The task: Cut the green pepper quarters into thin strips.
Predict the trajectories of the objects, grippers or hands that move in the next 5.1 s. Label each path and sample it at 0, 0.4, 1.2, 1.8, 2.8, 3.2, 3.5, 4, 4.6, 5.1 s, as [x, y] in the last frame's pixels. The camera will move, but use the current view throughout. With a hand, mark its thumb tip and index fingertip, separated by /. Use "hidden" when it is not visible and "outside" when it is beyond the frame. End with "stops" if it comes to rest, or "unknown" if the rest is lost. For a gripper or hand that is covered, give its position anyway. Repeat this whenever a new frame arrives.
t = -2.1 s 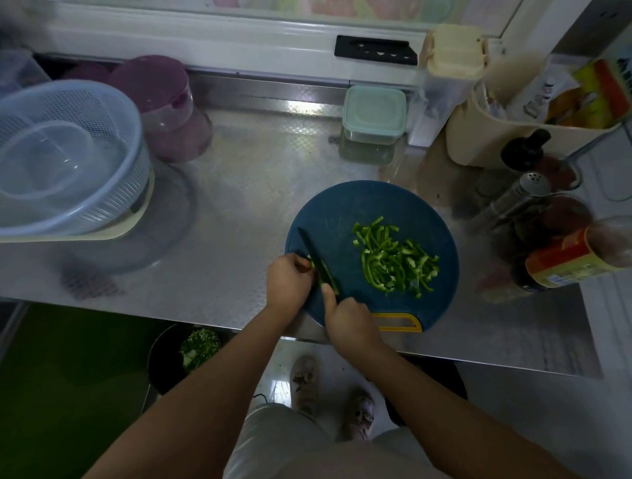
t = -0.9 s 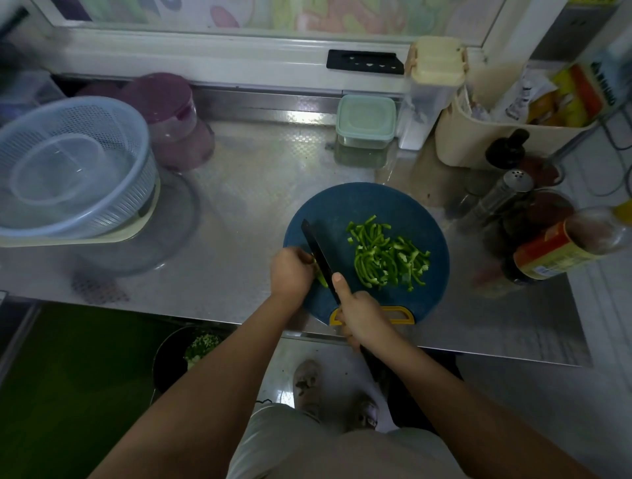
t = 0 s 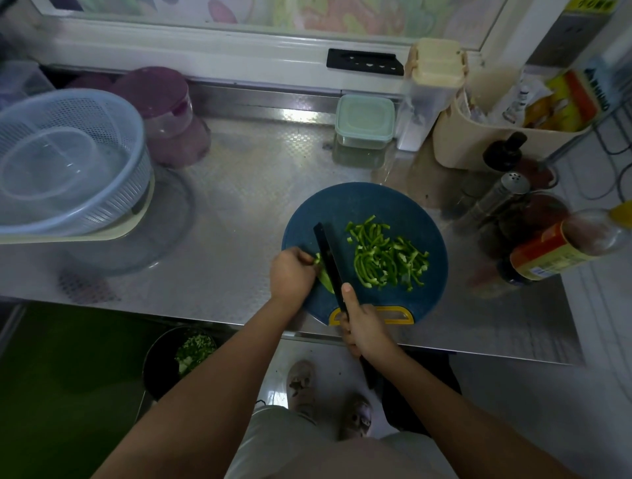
black kitchen knife: [337, 282] [336, 283] [333, 280] [333, 278] [345, 276] [352, 271] [329, 268] [324, 275] [318, 267] [318, 255]
green pepper quarter: [323, 274] [322, 273] [321, 273] [321, 272] [321, 272] [315, 262] [315, 262] [314, 266] [315, 270] [314, 271]
left hand: [314, 265]/[313, 265] [311, 266]/[312, 265] [305, 263]/[310, 270] [302, 259]/[311, 269] [309, 260]/[312, 268] [315, 261]/[310, 269] [308, 257]/[310, 268] [303, 257]/[309, 267] [304, 260]/[308, 266] [307, 259]/[310, 265]
right hand: [342, 282]/[353, 322] [343, 286]/[356, 328] [340, 288]/[354, 329] [338, 290]/[351, 329] [353, 278]/[347, 318] [358, 266]/[363, 307] [332, 264]/[345, 305] [332, 274]/[344, 314] [324, 276]/[331, 310] [323, 254]/[321, 293]

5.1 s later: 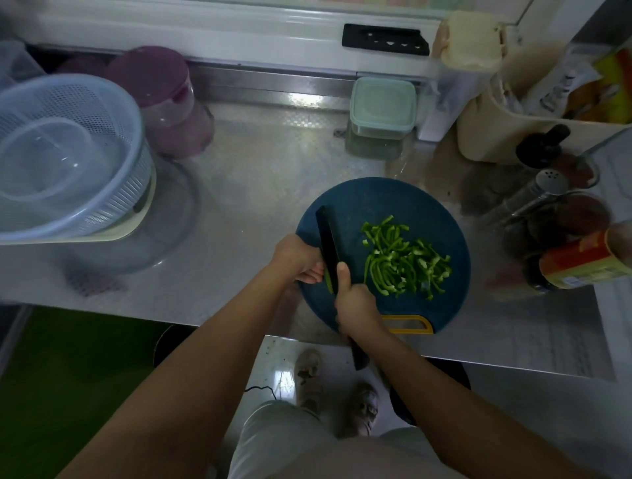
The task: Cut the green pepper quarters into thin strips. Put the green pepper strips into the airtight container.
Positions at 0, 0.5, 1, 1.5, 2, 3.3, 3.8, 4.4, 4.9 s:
black kitchen knife: [334, 267] [371, 278] [434, 247] [465, 268] [496, 276] [494, 281] stops
clear square plastic container: [382, 124] [382, 124] [382, 124] [382, 124] [382, 124] [381, 119] [361, 111] [427, 141] [459, 186]
mint green container lid: [383, 104] [383, 104] [383, 104] [383, 104] [383, 104] [385, 104] [363, 97] [448, 145] [474, 191]
left hand: [320, 264]/[323, 271] [326, 264]/[326, 275] [361, 264]/[364, 273] [411, 253]/[438, 220] [349, 252]/[356, 236] [372, 116]/[365, 118] [348, 95]/[341, 102] [424, 101]/[449, 134] [490, 184]/[479, 181]
right hand: [337, 261]/[334, 300] [379, 278]/[386, 322] [446, 256]/[468, 302] [476, 283]/[492, 284] [509, 295]/[522, 299] [452, 223]/[450, 227] [452, 217]/[447, 227] [435, 150]/[475, 120] [470, 210]/[466, 169]

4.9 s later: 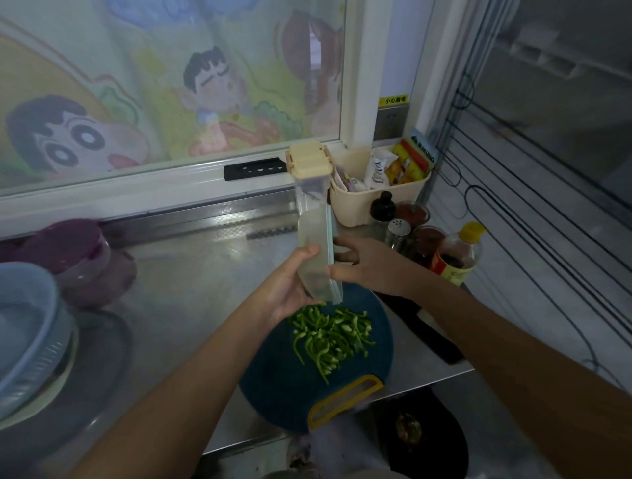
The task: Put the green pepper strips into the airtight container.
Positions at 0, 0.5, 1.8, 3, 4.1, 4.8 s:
round blue cutting board: [317, 354] [317, 354] [317, 354] [317, 354] [316, 339] [328, 295]
clear square plastic container: [316, 256] [333, 266] [370, 271] [287, 300] [242, 327] [180, 392]
mint green container lid: [334, 254] [350, 265] [397, 308] [467, 337] [460, 342] [460, 342]
pile of green pepper strips: [331, 336] [331, 336] [331, 336] [331, 336] [329, 329] [340, 286]
left hand: [322, 251]/[333, 247] [338, 266]/[346, 260] [378, 285]/[375, 259] [246, 285]/[279, 281] [210, 321]/[240, 316] [151, 374]/[183, 359]
right hand: [321, 271]/[314, 244] [346, 295]/[330, 266] [430, 299]/[420, 296] [427, 322]/[433, 311] [370, 284]/[367, 307] [395, 268]/[384, 268]

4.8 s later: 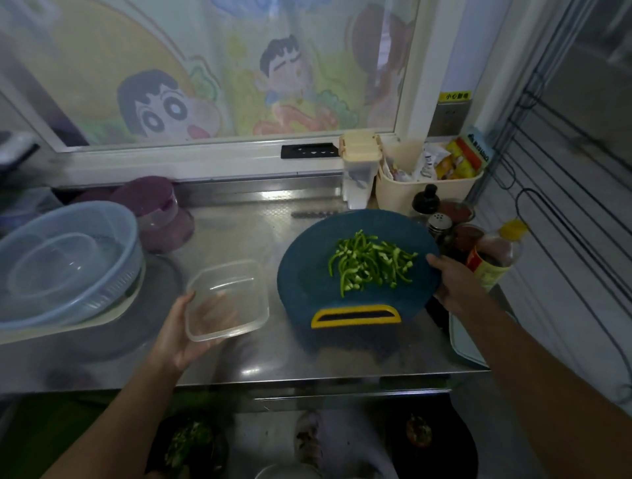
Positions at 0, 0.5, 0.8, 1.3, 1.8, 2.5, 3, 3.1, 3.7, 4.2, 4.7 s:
round blue cutting board: [358, 269] [360, 244] [355, 244] [320, 227] [312, 237] [313, 249] [318, 257] [319, 255] [314, 256] [306, 250] [300, 249]
clear square plastic container: [227, 301] [307, 330] [339, 337] [325, 340] stops
pile of green pepper strips: [370, 261] [372, 240] [365, 240] [321, 228] [311, 235] [300, 254] [311, 269] [312, 267] [316, 290] [320, 325] [323, 335]
left hand: [202, 296]/[227, 295] [275, 325]/[284, 319] [307, 329]/[313, 330] [286, 249]/[301, 243] [291, 262]/[298, 256] [288, 276]/[296, 267] [299, 293]/[304, 280] [298, 293]/[305, 280] [293, 296]/[299, 290] [285, 287]/[291, 279] [279, 286]/[286, 276]
right hand: [427, 255]/[417, 254] [419, 253]/[411, 241] [410, 257]/[404, 241] [344, 265]/[351, 241] [359, 188]/[383, 173] [290, 267]/[307, 244] [303, 283]/[317, 268] [311, 282]/[322, 271] [320, 310]/[327, 300] [323, 336]/[331, 326] [339, 328]/[337, 320]

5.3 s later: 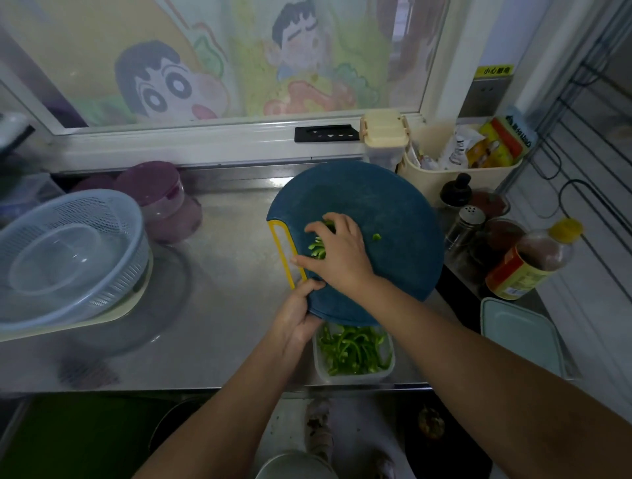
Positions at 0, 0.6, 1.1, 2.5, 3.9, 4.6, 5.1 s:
round blue cutting board: [355, 243] [337, 246] [330, 233] [300, 235] [349, 320] [345, 317] [340, 316]
clear square plastic container: [354, 350] [354, 350] [354, 350] [358, 341] [414, 274] [380, 290] [363, 266]
pile of green pepper strips: [353, 350] [353, 350] [353, 350] [359, 345] [412, 279] [380, 296] [364, 269]
left hand: [328, 283]/[333, 268] [309, 292]/[317, 278] [301, 281]/[310, 268] [276, 272]/[279, 257] [301, 344]/[309, 340] [318, 310]/[314, 312] [341, 266]/[346, 269]
right hand: [294, 254]/[306, 224] [331, 310]/[333, 306] [350, 282]/[350, 276] [389, 331]/[384, 332] [446, 280]/[443, 277] [414, 295]/[412, 293] [431, 268]/[429, 270]

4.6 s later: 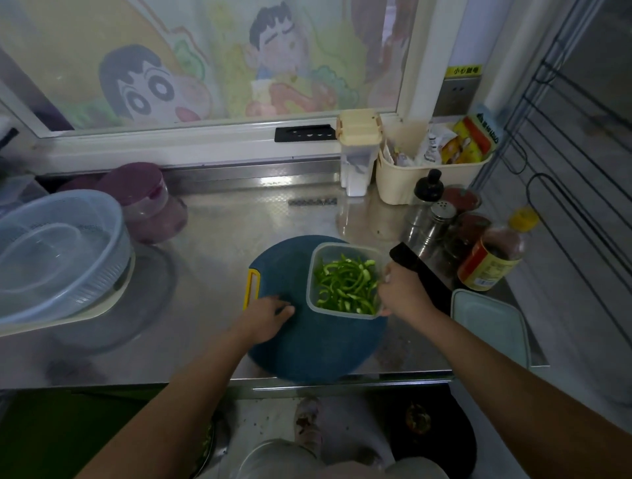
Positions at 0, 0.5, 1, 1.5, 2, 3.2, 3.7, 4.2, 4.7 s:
clear square plastic container: [347, 281] [330, 259] [332, 258] [363, 254] [375, 252] [375, 265] [358, 257] [347, 232] [355, 226]
mint green container lid: [491, 328] [491, 328] [491, 328] [491, 328] [488, 327] [388, 266] [364, 256] [350, 228] [358, 222]
pile of green pepper strips: [347, 285] [331, 262] [332, 261] [364, 256] [377, 255] hidden hidden hidden hidden
left hand: [292, 303]/[290, 306] [314, 259]/[319, 262] [312, 252]/[321, 261] [336, 248]/[353, 261] [350, 255]/[366, 260] [347, 233]/[368, 252] [317, 223]/[352, 247] [315, 209]/[337, 224] [330, 205]/[341, 207]
right hand: [384, 286]/[382, 284] [402, 260]/[400, 263] [406, 290]/[402, 289] [413, 242]/[414, 247] [463, 362]/[474, 305] [389, 222]/[384, 216] [361, 213]/[358, 211] [384, 180]/[377, 206] [399, 187]/[385, 193]

